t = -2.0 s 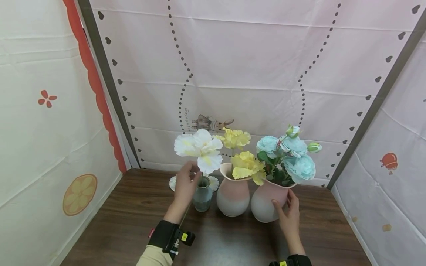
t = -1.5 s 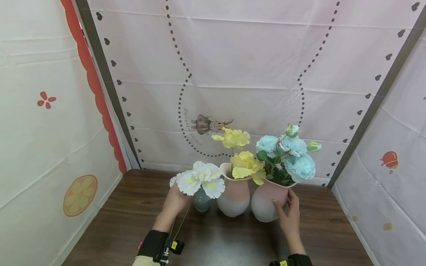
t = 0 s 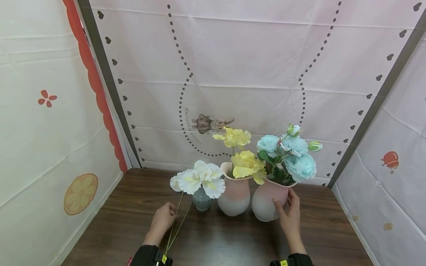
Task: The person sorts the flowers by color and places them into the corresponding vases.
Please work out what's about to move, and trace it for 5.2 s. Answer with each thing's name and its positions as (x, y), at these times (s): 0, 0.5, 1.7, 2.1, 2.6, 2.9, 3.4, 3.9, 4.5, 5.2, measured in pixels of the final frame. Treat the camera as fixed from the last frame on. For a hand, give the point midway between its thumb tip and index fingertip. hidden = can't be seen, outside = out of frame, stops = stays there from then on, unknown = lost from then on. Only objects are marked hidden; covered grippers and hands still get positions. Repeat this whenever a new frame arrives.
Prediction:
white iris flower: (176, 184) (176, 184) (174, 180) (175, 174) (176, 168) (178, 161) (175, 151) (162, 144) (153, 141) (164, 141)
left hand: (168, 211) (167, 216) (164, 213) (162, 209) (162, 204) (163, 198) (167, 186) (168, 177) (172, 169) (182, 164)

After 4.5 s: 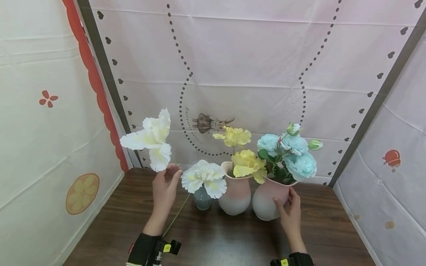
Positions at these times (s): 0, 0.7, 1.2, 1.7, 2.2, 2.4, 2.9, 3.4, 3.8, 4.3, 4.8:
white iris flower: (153, 140) (165, 140) (174, 139) (180, 140) (194, 171) stops
left hand: (172, 168) (182, 164) (186, 165) (187, 165) (187, 183) (181, 187) (175, 198) (174, 203) (174, 205) (175, 210) (174, 212)

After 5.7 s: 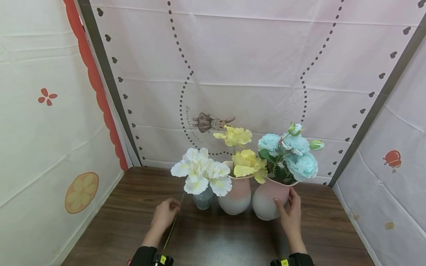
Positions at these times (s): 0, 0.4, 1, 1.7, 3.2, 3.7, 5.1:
white iris flower: (190, 157) (184, 150) (168, 136) (159, 122) (173, 118) (175, 120) (181, 120)
left hand: (171, 205) (169, 197) (162, 184) (164, 175) (178, 165) (181, 166) (184, 165)

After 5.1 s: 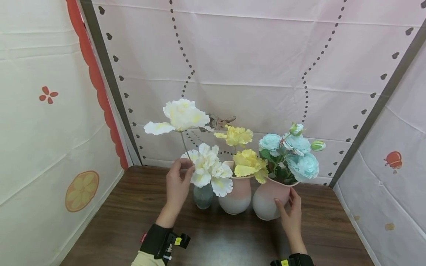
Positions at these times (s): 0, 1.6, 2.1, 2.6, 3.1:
white iris flower: (182, 119) hidden (179, 177) stops

